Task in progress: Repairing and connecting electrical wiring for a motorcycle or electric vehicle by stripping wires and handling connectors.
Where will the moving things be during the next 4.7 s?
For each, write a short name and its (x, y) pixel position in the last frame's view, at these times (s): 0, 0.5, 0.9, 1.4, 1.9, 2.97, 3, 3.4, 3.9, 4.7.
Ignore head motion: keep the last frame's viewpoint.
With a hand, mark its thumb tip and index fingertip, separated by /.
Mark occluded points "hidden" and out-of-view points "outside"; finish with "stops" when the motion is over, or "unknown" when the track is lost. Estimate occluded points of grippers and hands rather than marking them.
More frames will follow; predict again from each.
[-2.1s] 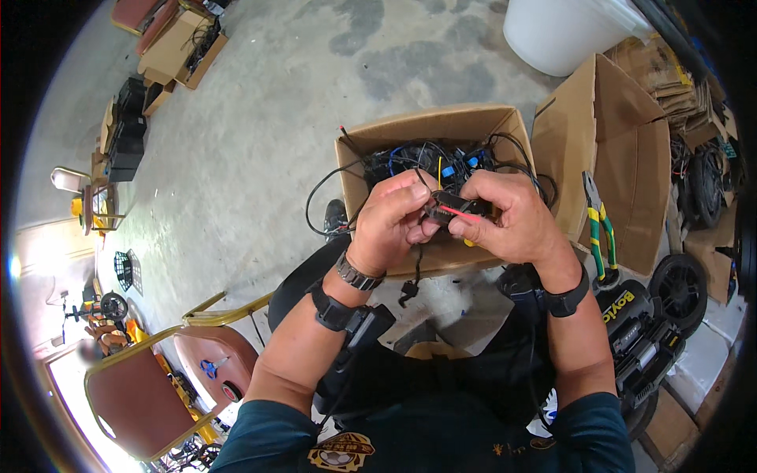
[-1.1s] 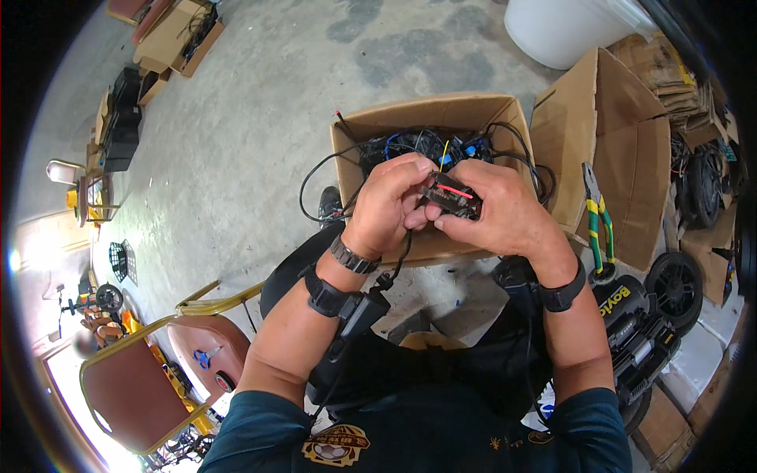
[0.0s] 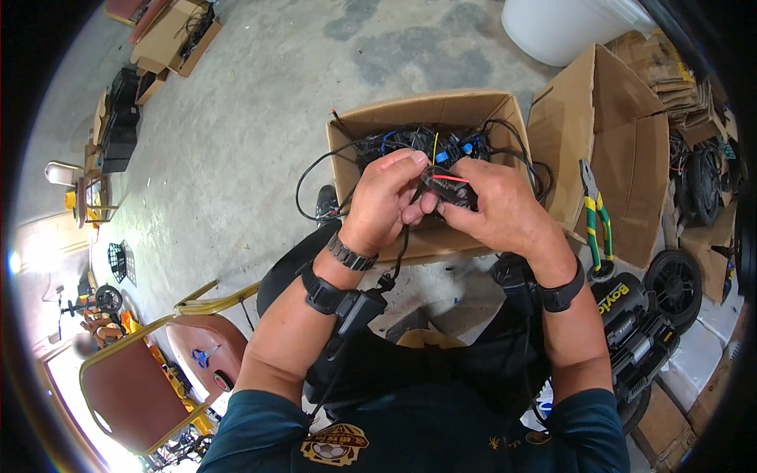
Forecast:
yellow-handled wire stripper: (460, 194) (461, 193) (456, 196) (458, 199) (459, 197) (462, 230) (462, 231) (466, 261) (571, 227) (472, 246)
black cable with yellow and gray wire ends: (422, 187) (428, 176) (427, 175) (430, 173) (430, 171) (436, 185) (436, 187) (441, 224) (412, 204) (422, 241)
short red wire piece: (450, 179) (450, 171) (448, 171) (460, 164) (460, 159) (465, 172) (467, 174) (466, 221) (618, 192) (476, 231)
left hand: (414, 153)/(431, 176) (432, 185)/(435, 170) (431, 183)/(428, 170) (437, 181)/(436, 169) (435, 181)/(433, 165) (436, 188)/(432, 185) (437, 190)/(433, 187) (437, 230)/(436, 227) (403, 204)/(404, 212) (458, 251)/(458, 247)
right hand: (451, 207)/(464, 187) (442, 212)/(440, 190) (435, 216)/(431, 197) (434, 221)/(433, 209) (431, 217)/(429, 197) (439, 206)/(444, 194) (440, 208)/(445, 196) (441, 251)/(450, 238) (599, 210)/(604, 198) (456, 260)/(458, 228)

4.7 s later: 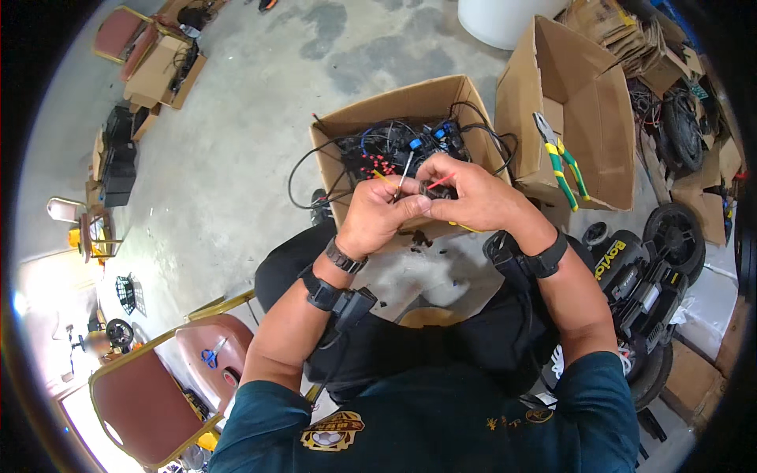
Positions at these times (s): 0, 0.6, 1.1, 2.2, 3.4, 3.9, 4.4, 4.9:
yellow-handled wire stripper: (440, 195) (450, 305) (432, 298) (419, 311) (466, 249) (466, 276) (455, 301) (444, 312)
black cable with yellow and gray wire ends: (394, 197) (357, 286) (356, 302) (364, 293) (410, 282) (395, 266) (411, 283) (405, 291)
short red wire piece: (440, 181) (448, 264) (438, 287) hidden hidden hidden hidden hidden
left hand: (427, 201)/(428, 199) (388, 283)/(390, 282) (388, 296)/(386, 280) (395, 294)/(392, 295) (415, 297)/(422, 278) (397, 276)/(401, 261) (409, 288)/(403, 280) (408, 300)/(402, 292)
right hand: (427, 208)/(425, 182) (415, 283)/(410, 273) (410, 309)/(421, 288) (429, 322)/(422, 296) (437, 273)/(436, 246) (453, 290)/(442, 273) (449, 320)/(442, 295) (436, 325)/(437, 302)

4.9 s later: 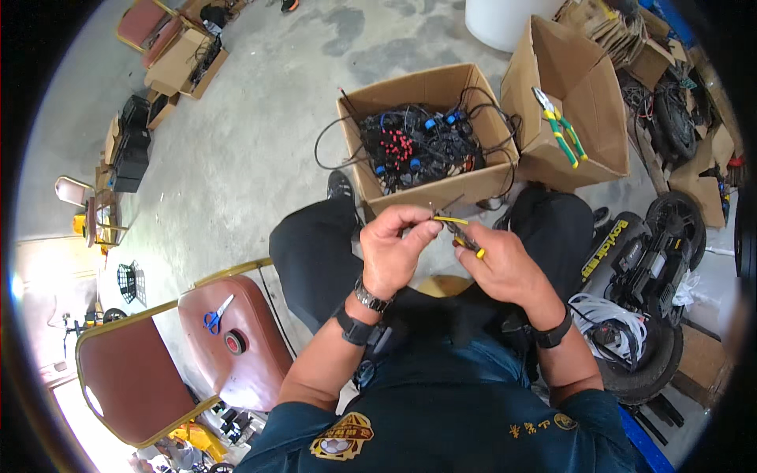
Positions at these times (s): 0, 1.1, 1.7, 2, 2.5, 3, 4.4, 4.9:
yellow-handled wire stripper: (468, 242) (448, 240) (443, 254) (444, 256) (445, 255) (438, 256) (432, 239) (437, 236)
black cable with yellow and gray wire ends: (432, 218) (423, 238) (421, 254) (419, 255) (419, 254) (414, 253) (405, 226) (399, 229)
left hand: (435, 227)/(428, 218) (430, 238)/(422, 231) (426, 259)/(419, 247) (429, 257)/(422, 248) (427, 257)/(420, 242) (424, 258)/(408, 247) (414, 232)/(406, 211) (399, 232)/(412, 200)
right hand: (461, 255)/(461, 234) (466, 250)/(458, 208) (461, 257)/(451, 219) (461, 257)/(452, 227) (454, 258)/(446, 222) (446, 266)/(439, 234) (436, 254)/(433, 212) (450, 252)/(443, 207)

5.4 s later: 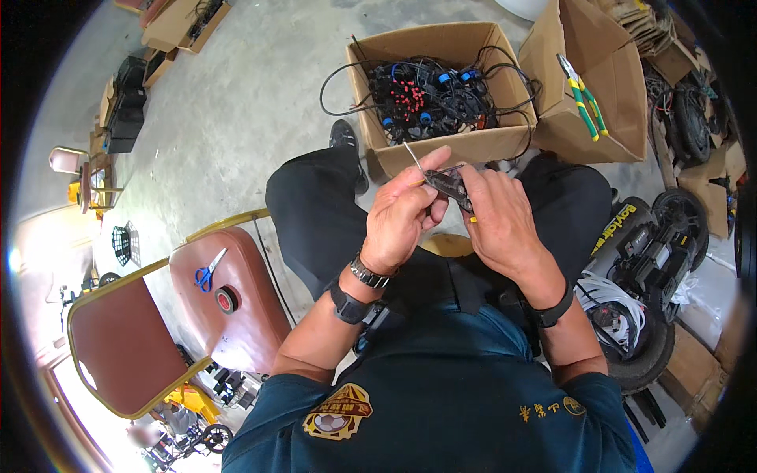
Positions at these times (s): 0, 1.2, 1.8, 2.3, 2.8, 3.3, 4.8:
yellow-handled wire stripper: (459, 194) (473, 196) (472, 200) (470, 212) (469, 218) (462, 211) (450, 244)
black cable with yellow and gray wire ends: (426, 182) (426, 180) (442, 182) (450, 189) (456, 200) (453, 202) (437, 229)
left hand: (428, 191)/(443, 155) (430, 184)/(437, 165) (443, 192)/(441, 181) (447, 194)/(443, 188) (456, 205)/(450, 199) (450, 206)/(450, 195) (449, 250)/(433, 236)
right hand: (473, 212)/(466, 165) (471, 204)/(472, 176) (469, 218)/(459, 199) (463, 233)/(463, 214) (465, 241)/(466, 213) (466, 223)/(468, 201) (449, 254)/(454, 231)

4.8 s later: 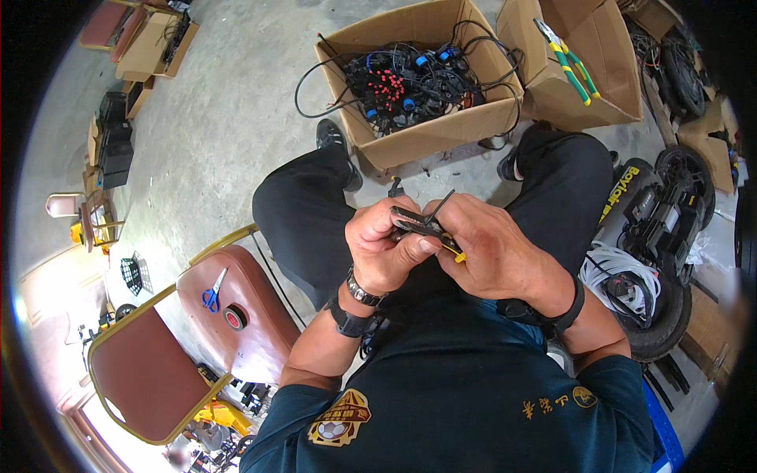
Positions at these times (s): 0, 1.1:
yellow-handled wire stripper: (441, 238) (448, 218)
black cable with yellow and gray wire ends: (423, 226) (414, 200)
left hand: (438, 247)/(421, 233) (418, 207)/(411, 208)
right hand: (442, 248)/(444, 223) (443, 238)/(431, 192)

